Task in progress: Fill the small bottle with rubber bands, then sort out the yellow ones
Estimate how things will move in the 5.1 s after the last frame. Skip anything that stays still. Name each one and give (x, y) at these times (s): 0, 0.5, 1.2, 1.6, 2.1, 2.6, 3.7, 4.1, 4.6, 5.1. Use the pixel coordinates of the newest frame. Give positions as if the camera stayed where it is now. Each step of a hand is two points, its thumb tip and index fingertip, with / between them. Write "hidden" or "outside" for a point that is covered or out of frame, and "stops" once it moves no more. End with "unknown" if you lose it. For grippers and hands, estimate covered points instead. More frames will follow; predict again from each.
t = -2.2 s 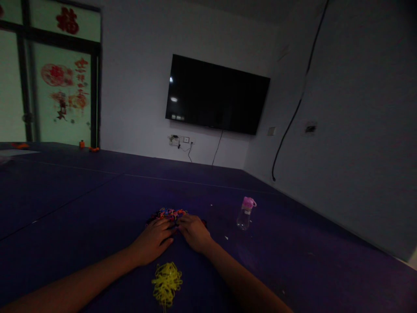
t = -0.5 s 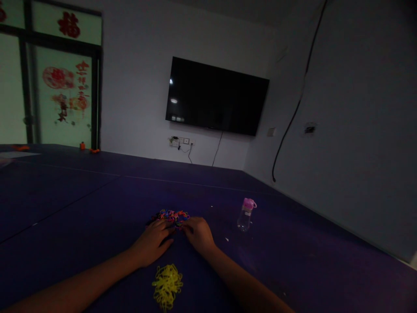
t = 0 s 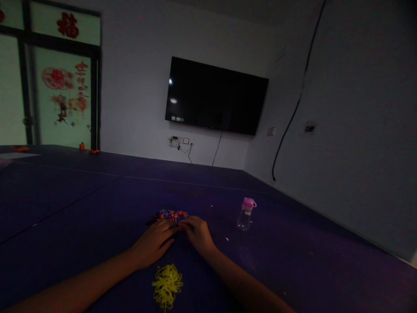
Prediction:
left hand: (171, 241)/(184, 232) (172, 246)/(187, 235) (171, 243)/(179, 236) (172, 243)/(179, 235) (171, 243)/(178, 235) (171, 243)/(180, 237) (168, 241)/(178, 234) stops
right hand: (184, 225)/(177, 226) (184, 226)/(178, 226) (168, 274)/(160, 275) (168, 272)/(167, 260) (173, 268)/(171, 268) (181, 228)/(177, 232) (178, 233)/(172, 235) (180, 234)/(176, 237) (179, 234)/(175, 238) (179, 239)/(174, 251)

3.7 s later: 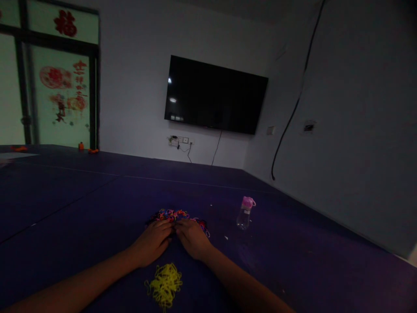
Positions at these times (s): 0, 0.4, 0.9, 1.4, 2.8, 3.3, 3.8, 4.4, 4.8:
right hand: (177, 232)/(171, 234) (179, 233)/(175, 236) (178, 233)/(175, 237) (179, 238)/(173, 249) (185, 223)/(184, 229) (186, 221)/(182, 227) (185, 221)/(183, 229) (181, 227)/(177, 230) (178, 230)/(173, 229)

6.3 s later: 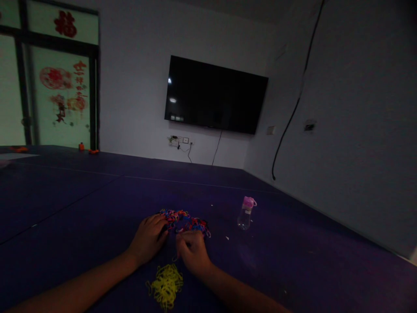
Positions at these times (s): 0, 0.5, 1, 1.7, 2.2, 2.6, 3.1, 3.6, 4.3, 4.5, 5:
left hand: (165, 231)/(170, 224) (165, 230)/(166, 220) (167, 235)/(174, 224) (166, 233)/(171, 224) (171, 235)/(174, 222) (169, 231)/(173, 223) (169, 230)/(175, 218) (171, 236)/(179, 223) (171, 239)/(179, 228) stops
right hand: (177, 234)/(181, 258) (179, 227)/(178, 239) (179, 232)/(169, 227) (179, 230)/(174, 223) (179, 229)/(174, 218) (181, 228)/(176, 228) (182, 228)/(176, 236) (182, 223)/(178, 230) (183, 221)/(178, 227) (181, 222)/(175, 229) (179, 226)/(173, 231)

